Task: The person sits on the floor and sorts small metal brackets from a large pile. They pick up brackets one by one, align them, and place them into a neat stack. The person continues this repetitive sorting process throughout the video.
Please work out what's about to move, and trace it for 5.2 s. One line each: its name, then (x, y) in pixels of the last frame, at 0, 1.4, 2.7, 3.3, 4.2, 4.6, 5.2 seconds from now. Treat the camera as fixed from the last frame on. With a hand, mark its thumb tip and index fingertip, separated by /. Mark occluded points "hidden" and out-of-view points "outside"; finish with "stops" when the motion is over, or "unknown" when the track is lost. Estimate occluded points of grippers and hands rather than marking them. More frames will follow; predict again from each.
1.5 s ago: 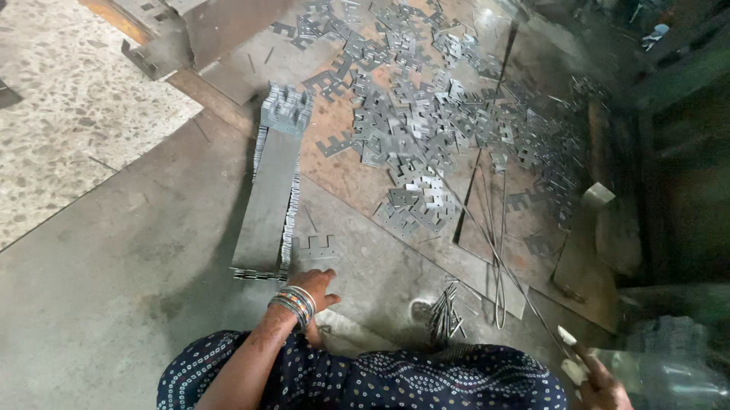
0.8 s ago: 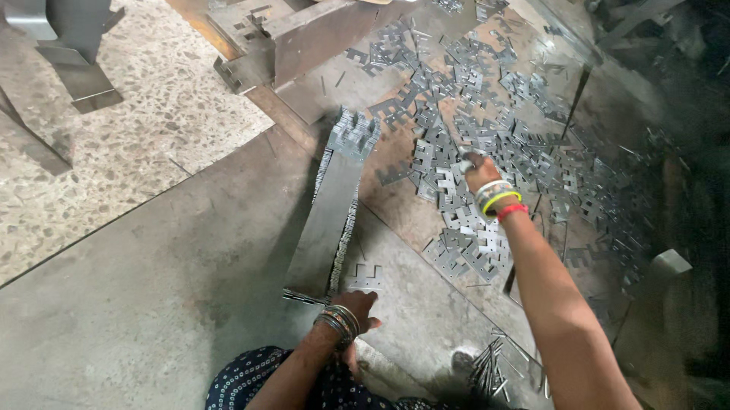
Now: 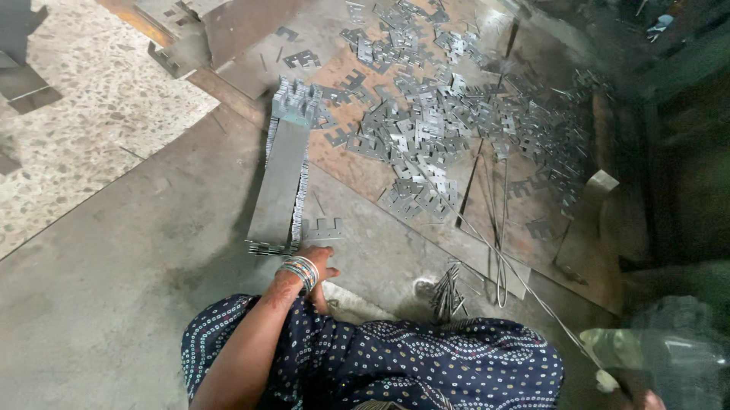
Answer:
long thin metal rod: (504, 262) (556, 279) (575, 212) (559, 255) stops
looped wire raking tool: (500, 228) (500, 228) (500, 228) (517, 225) (553, 184) (498, 187) (498, 162)
loose pile of E-shaped metal brackets: (413, 131) (427, 155) stops
left hand: (336, 274)/(330, 253) (337, 278)/(331, 257) (340, 267)/(335, 248) (336, 265)/(332, 249) (307, 278)/(315, 258) (323, 274)/(322, 257) (334, 277)/(331, 261)
right hand: (611, 398)/(608, 379) (646, 408)/(649, 397) (566, 333)/(574, 314) (499, 290)/(519, 284) (521, 206)/(534, 209) (473, 254)/(496, 234) (488, 219)/(502, 211)

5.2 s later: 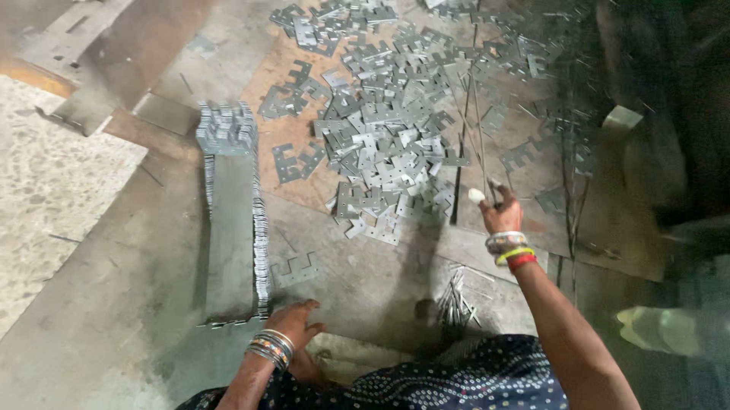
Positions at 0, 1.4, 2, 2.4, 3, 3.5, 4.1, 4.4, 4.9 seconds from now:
looped wire raking tool: (478, 134) (499, 197) (528, 158) (458, 127) (356, 172) (402, 230) (529, 245) (571, 188) (542, 227)
loose pile of E-shaped metal brackets: (382, 148) (374, 196) (372, 191) (366, 193) (379, 182) (389, 193) (397, 192) stops
left hand: (321, 330)/(315, 307) (339, 325)/(330, 300) (340, 323)/(332, 301) (340, 326)/(331, 304) (338, 325)/(327, 305) (332, 319)/(317, 302) (349, 327)/(337, 307) (348, 320)/(341, 309) (345, 308)/(348, 300)
right hand: (483, 202)/(499, 187) (486, 260)/(500, 248) (508, 200)/(525, 188) (462, 181)/(473, 169) (385, 217)/(382, 198) (481, 300)/(475, 272) (594, 304)/(590, 273) (569, 251)/(578, 257) (449, 286)/(442, 266)

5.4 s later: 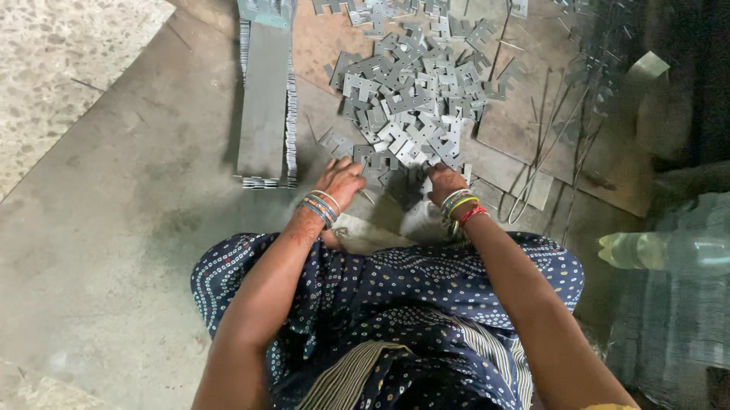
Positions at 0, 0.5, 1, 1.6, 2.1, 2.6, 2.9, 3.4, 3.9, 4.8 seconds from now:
small stack of E-shaped metal brackets: hidden hidden (365, 150) (359, 181) (335, 157) (341, 168) (337, 163) (340, 168) (341, 173) (357, 175)
left hand: (354, 190)/(356, 191) (364, 191)/(349, 176) (381, 177)/(375, 164) (370, 175)/(366, 162) (339, 154)/(336, 145) (335, 137)/(352, 150) (342, 152)/(344, 148) (345, 143)/(348, 149) stops
right hand: (430, 194)/(428, 174) (429, 205)/(423, 185) (461, 188)/(457, 176) (420, 181)/(421, 167) (409, 179)/(409, 157) (395, 172)/(386, 150) (382, 151)/(392, 124) (384, 184)/(396, 169) (395, 180)/(386, 162) (420, 164)/(426, 141)

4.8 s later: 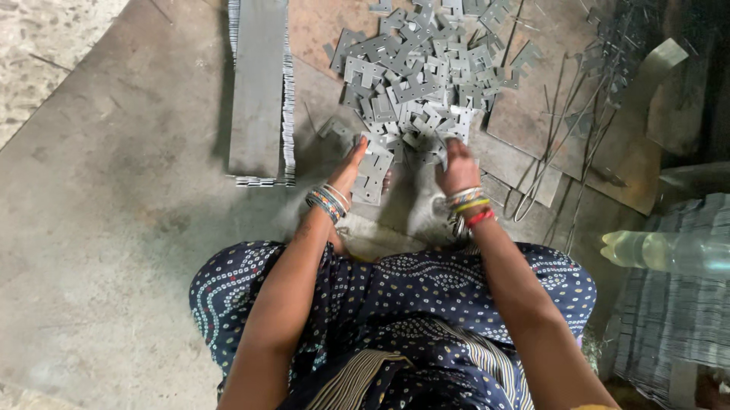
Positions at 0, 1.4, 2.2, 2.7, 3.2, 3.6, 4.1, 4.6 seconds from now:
small stack of E-shaped metal brackets: (372, 174) (367, 170) (364, 165) stops
left hand: (363, 141)/(365, 141) (364, 143)/(370, 147) (352, 131)/(374, 140) (354, 133)/(373, 141) (346, 129)/(372, 143) (353, 131)/(369, 142) (344, 131)/(363, 143) (343, 129)/(372, 143)
right hand: (441, 164)/(449, 139) (466, 122)/(465, 103) (426, 172)/(427, 154) (433, 169)/(437, 159) (417, 168)/(400, 149) (413, 174)/(413, 150) (396, 153)/(410, 145) (428, 167)/(405, 152)

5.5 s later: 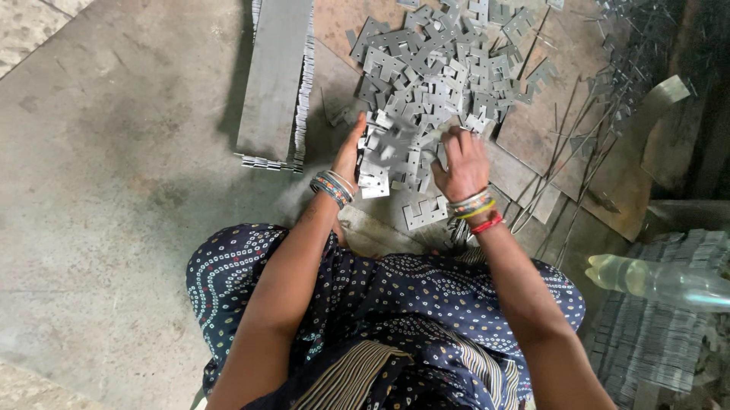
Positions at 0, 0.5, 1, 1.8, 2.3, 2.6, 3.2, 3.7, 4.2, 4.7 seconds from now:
left hand: (361, 117)/(385, 126) (373, 135)/(381, 126) (379, 126)/(383, 136) (367, 116)/(386, 134) (371, 118)/(380, 133) (359, 114)/(383, 127) (373, 124)/(381, 131) (366, 114)/(390, 132) (377, 125)/(378, 125) (365, 117)/(379, 128)
right hand: (438, 162)/(445, 139) (411, 167)/(436, 152) (445, 159)/(446, 147) (420, 184)/(423, 156) (432, 182)/(426, 169) (436, 166)/(436, 149) (418, 172)/(413, 153) (441, 205)/(420, 190) (438, 201)/(427, 184) (409, 136)/(411, 109)

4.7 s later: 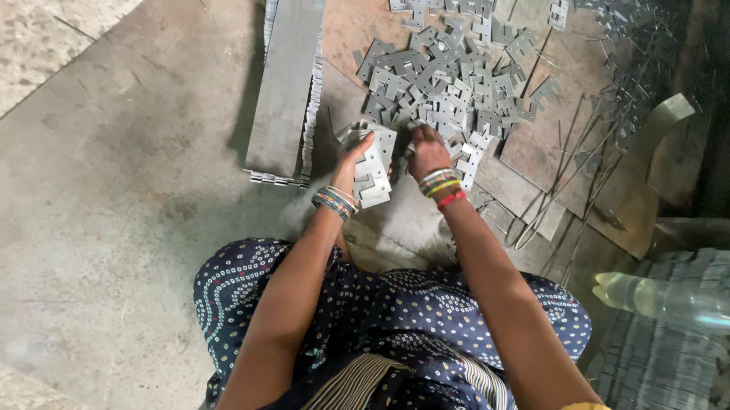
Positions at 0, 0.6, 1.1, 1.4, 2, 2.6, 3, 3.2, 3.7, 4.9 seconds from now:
small stack of E-shaped metal brackets: (372, 163) (366, 160) (362, 156) (362, 156) (355, 151) (359, 154) (357, 153) (356, 153) (364, 152) (357, 152)
left hand: (370, 135)/(382, 146) (346, 122)/(374, 133) (359, 132)/(368, 137) (348, 124)/(362, 127) (357, 131)/(365, 131) (358, 130)/(376, 139) (353, 123)/(366, 130) (357, 127)/(359, 124) (364, 135)/(363, 127) (355, 126)/(366, 130)
right hand: (412, 153)/(414, 128) (432, 159)/(421, 138) (420, 169)/(411, 144) (425, 157)/(425, 130) (417, 150)/(430, 135) (388, 170)/(383, 152) (409, 171)/(412, 160) (434, 145)/(438, 139) (409, 187)/(412, 164) (401, 162)/(406, 147)

